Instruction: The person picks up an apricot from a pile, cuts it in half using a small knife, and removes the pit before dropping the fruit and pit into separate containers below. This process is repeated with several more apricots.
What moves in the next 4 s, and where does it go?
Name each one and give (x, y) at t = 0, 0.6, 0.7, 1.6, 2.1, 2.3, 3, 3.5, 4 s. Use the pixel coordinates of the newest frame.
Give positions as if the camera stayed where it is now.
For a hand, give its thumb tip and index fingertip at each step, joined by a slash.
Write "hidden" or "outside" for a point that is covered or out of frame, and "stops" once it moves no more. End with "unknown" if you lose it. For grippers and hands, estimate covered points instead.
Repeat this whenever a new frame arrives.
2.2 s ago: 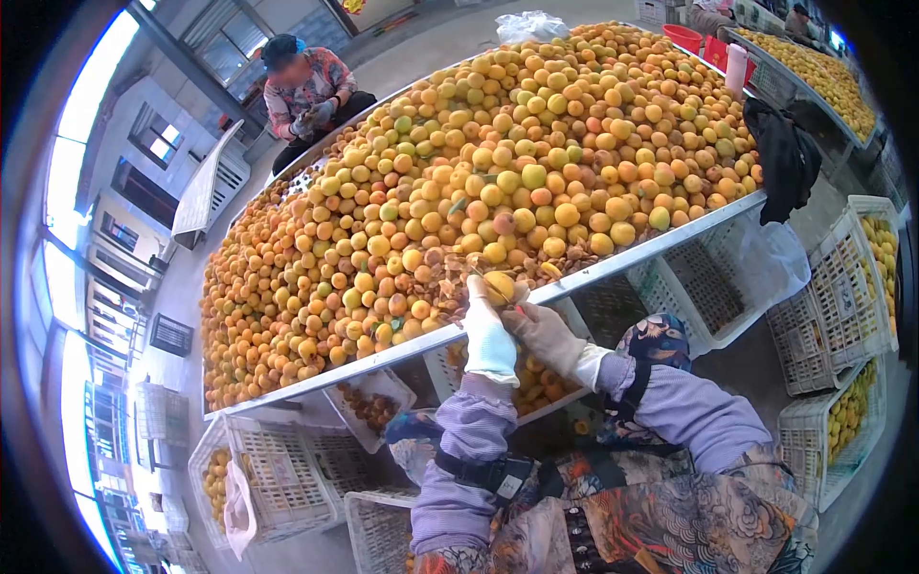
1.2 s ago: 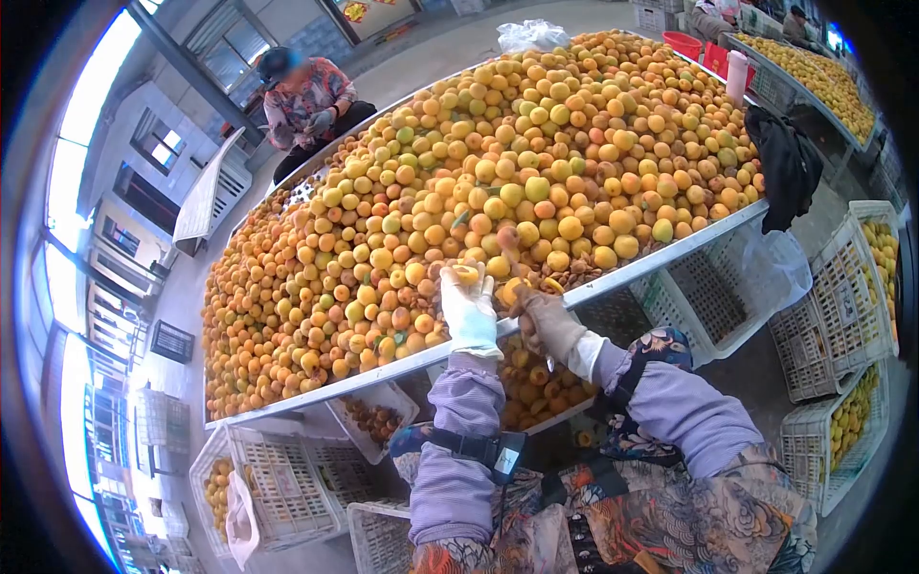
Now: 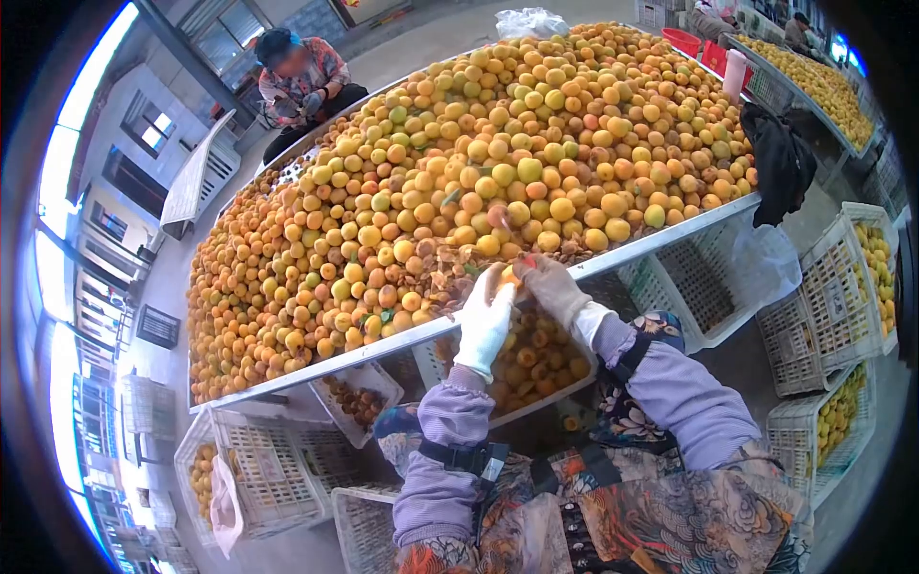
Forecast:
red-handled pitting knife: (526, 260) (537, 250) (531, 258) (533, 316) (577, 296) (590, 307) (579, 319) (594, 298) (585, 282)
yellow-orange apricot: (508, 278) (513, 280) (513, 280) (484, 350) (516, 374) (541, 395) (556, 404) (557, 391) (552, 370)
left hand: (506, 287)/(499, 266) (505, 316)/(490, 288) (517, 313)/(496, 282) (454, 349)/(480, 328) (479, 356)/(525, 346) (501, 365)/(552, 379) (531, 367)/(568, 392) (532, 356)/(561, 375) (531, 348)/(559, 361)
right hand: (513, 257)/(512, 265) (526, 252)/(526, 264) (518, 265)/(522, 276) (524, 323)/(523, 338) (562, 310)/(552, 332) (569, 322)/(559, 344) (560, 331)/(556, 353) (578, 298)/(572, 328) (568, 278)/(565, 305)

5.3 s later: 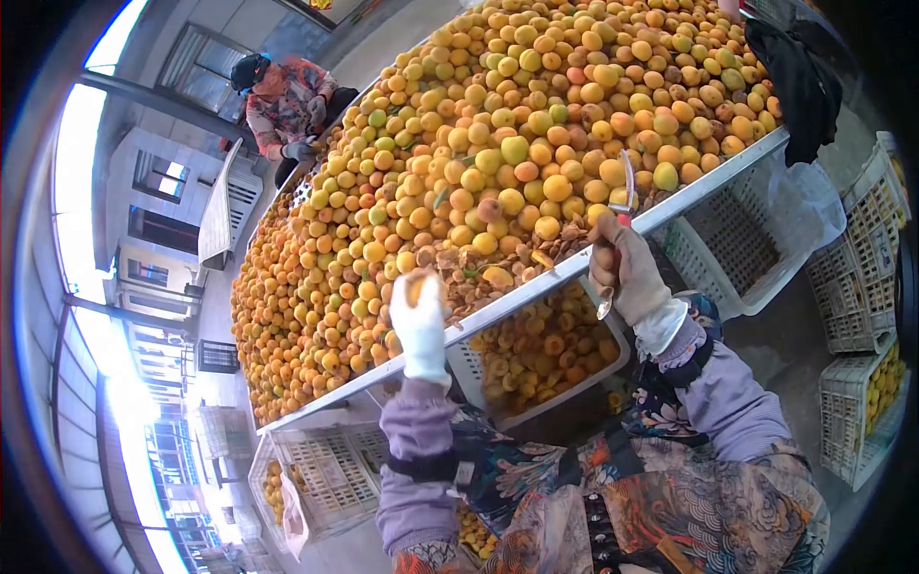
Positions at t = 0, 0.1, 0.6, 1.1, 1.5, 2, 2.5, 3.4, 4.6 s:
red-handled pitting knife: (623, 217) (622, 218) (614, 222) (612, 228) (599, 235) (544, 284) (532, 359) (547, 373) (522, 383)
yellow-orange apricot: (416, 290) (463, 318) hidden hidden hidden hidden hidden hidden hidden
small reddish-orange apricot: hidden hidden hidden (444, 203) (453, 196) (481, 276) (510, 340) (529, 351) (502, 377)
left hand: (434, 278)/(434, 277) (480, 315)/(474, 308) (496, 243)/(462, 220) (450, 223)/(421, 209) (459, 204)/(441, 182) (479, 296)/(472, 261) (512, 360)/(501, 321) (514, 357)/(536, 348) (480, 383)/(496, 360)
right hand: (611, 214)/(602, 239) (608, 217)/(600, 242) (600, 228)/(592, 251) (597, 229)/(592, 252) (581, 240)/(578, 259) (541, 292)/(532, 311) (537, 370)/(534, 390) (544, 380)/(542, 400) (526, 388)/(525, 412)

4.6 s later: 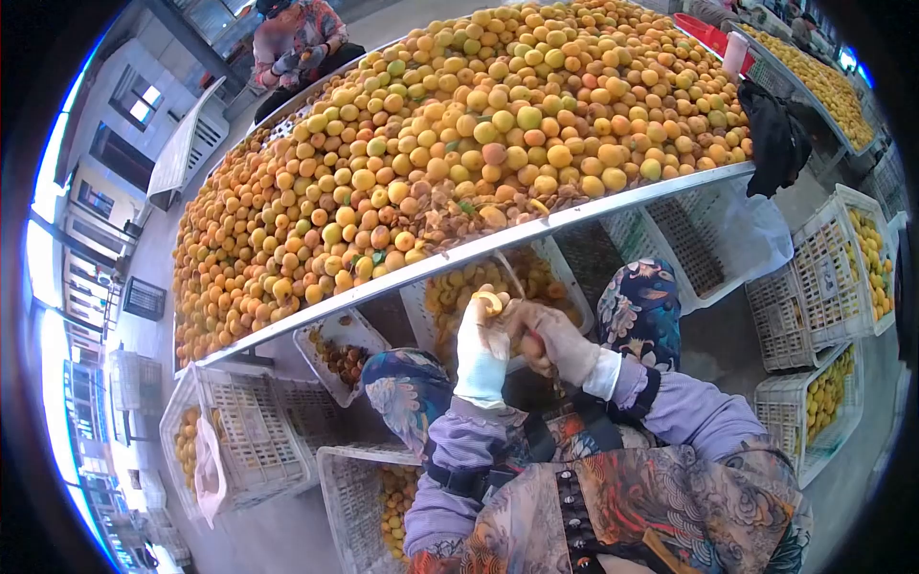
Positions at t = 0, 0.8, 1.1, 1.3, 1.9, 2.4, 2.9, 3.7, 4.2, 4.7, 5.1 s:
red-handled pitting knife: (523, 301) (583, 247) (562, 277) (582, 246) (575, 213) (624, 183) (626, 183) (621, 182) (613, 181) (552, 265) (549, 301)
small reddish-orange apricot: (492, 303) (547, 348) (553, 356) (557, 355) (549, 316) (465, 197) hidden hidden hidden hidden hidden
greenish-yellow apricot: hidden hidden hidden hidden hidden hidden hidden hidden (537, 116) (511, 254) (515, 282)
left hand: (473, 303)/(489, 286) (521, 312)/(563, 332) (530, 319)/(568, 335) (537, 320)/(573, 338) (545, 302)/(560, 306) (459, 174)/(474, 189) (492, 227)/(490, 234) (541, 118)/(519, 97) (547, 131)/(529, 103) (525, 276)/(499, 232) (526, 304)/(508, 263)
right hand: (527, 305)/(519, 334) (562, 264)/(554, 286) (538, 301)/(540, 310) (574, 252)/(568, 285) (556, 211)/(552, 242) (609, 174)/(598, 193) (615, 182)/(602, 196) (619, 181)/(600, 195) (620, 179)/(595, 198) (566, 264)/(554, 307) (557, 297)/(548, 340)

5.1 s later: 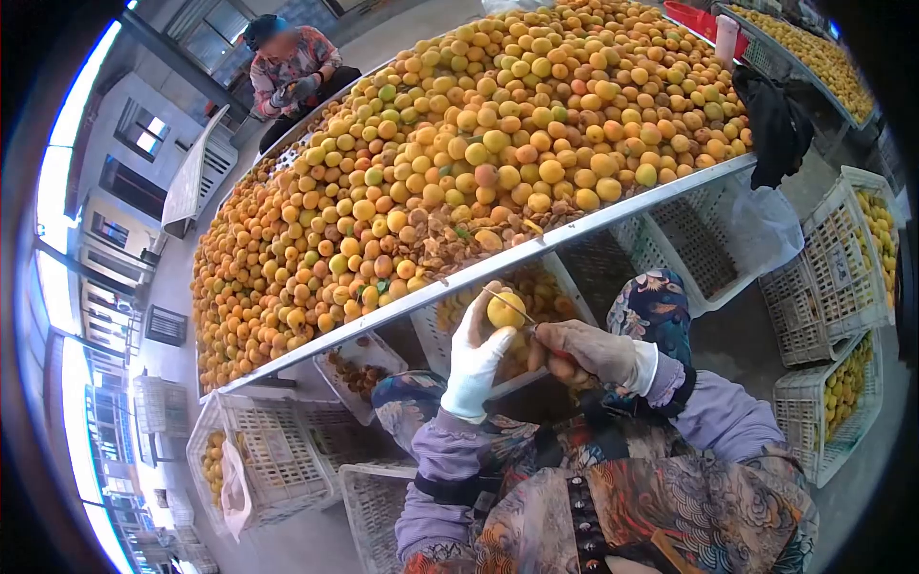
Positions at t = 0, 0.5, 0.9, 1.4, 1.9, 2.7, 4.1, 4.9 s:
red-handled pitting knife: (537, 329) (526, 345) (521, 349) (520, 345) (519, 343) (527, 343) (517, 359) (502, 348)
greenish-yellow apricot: (505, 310) (496, 323) (493, 326) (500, 324) (506, 326) (509, 318) (508, 338) (475, 339)
left hand: (516, 332)/(499, 290) (506, 343)/(485, 301) (501, 344)/(469, 301) (488, 326)/(496, 307) (484, 324)/(513, 316) (506, 321)/(503, 298) (478, 321)/(518, 330) (442, 328)/(484, 318)
right hand: (544, 325)/(539, 365) (533, 340)/(530, 382) (527, 349)/(522, 385) (522, 344)/(515, 377) (528, 346)/(521, 376) (531, 334)/(529, 374) (519, 364)/(515, 370) (505, 335)/(502, 367)

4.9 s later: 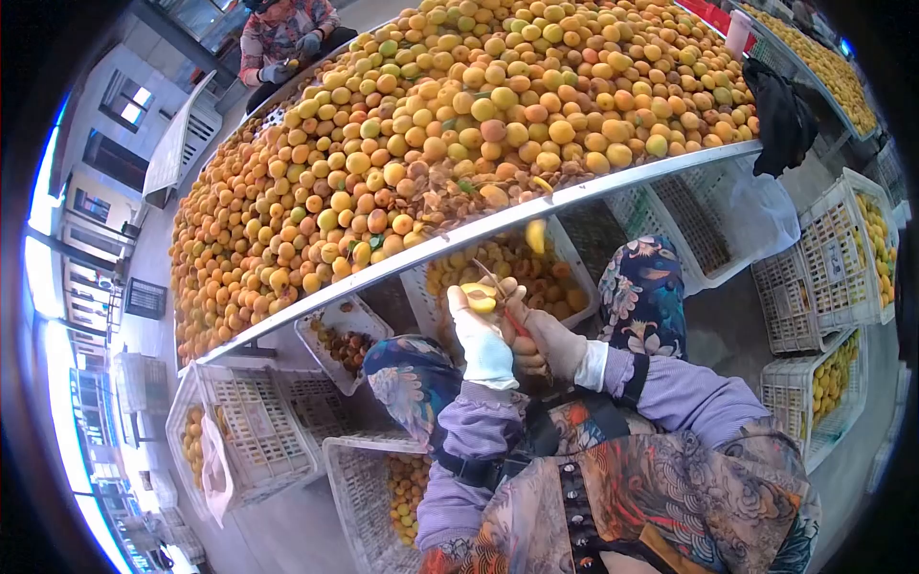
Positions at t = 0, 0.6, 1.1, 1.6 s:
red-handled pitting knife: (510, 309) (557, 233) (578, 245) (586, 218)
greenish-yellow apricot: (480, 298) (505, 310) (542, 323) (541, 308)
left hand: (445, 286)/(489, 277) (470, 295)/(513, 291) (515, 298)/(552, 307) (509, 283)/(551, 297)
right hand: (514, 294)/(509, 330) (541, 241)/(534, 258) (547, 257)/(549, 278) (561, 225)/(556, 252)

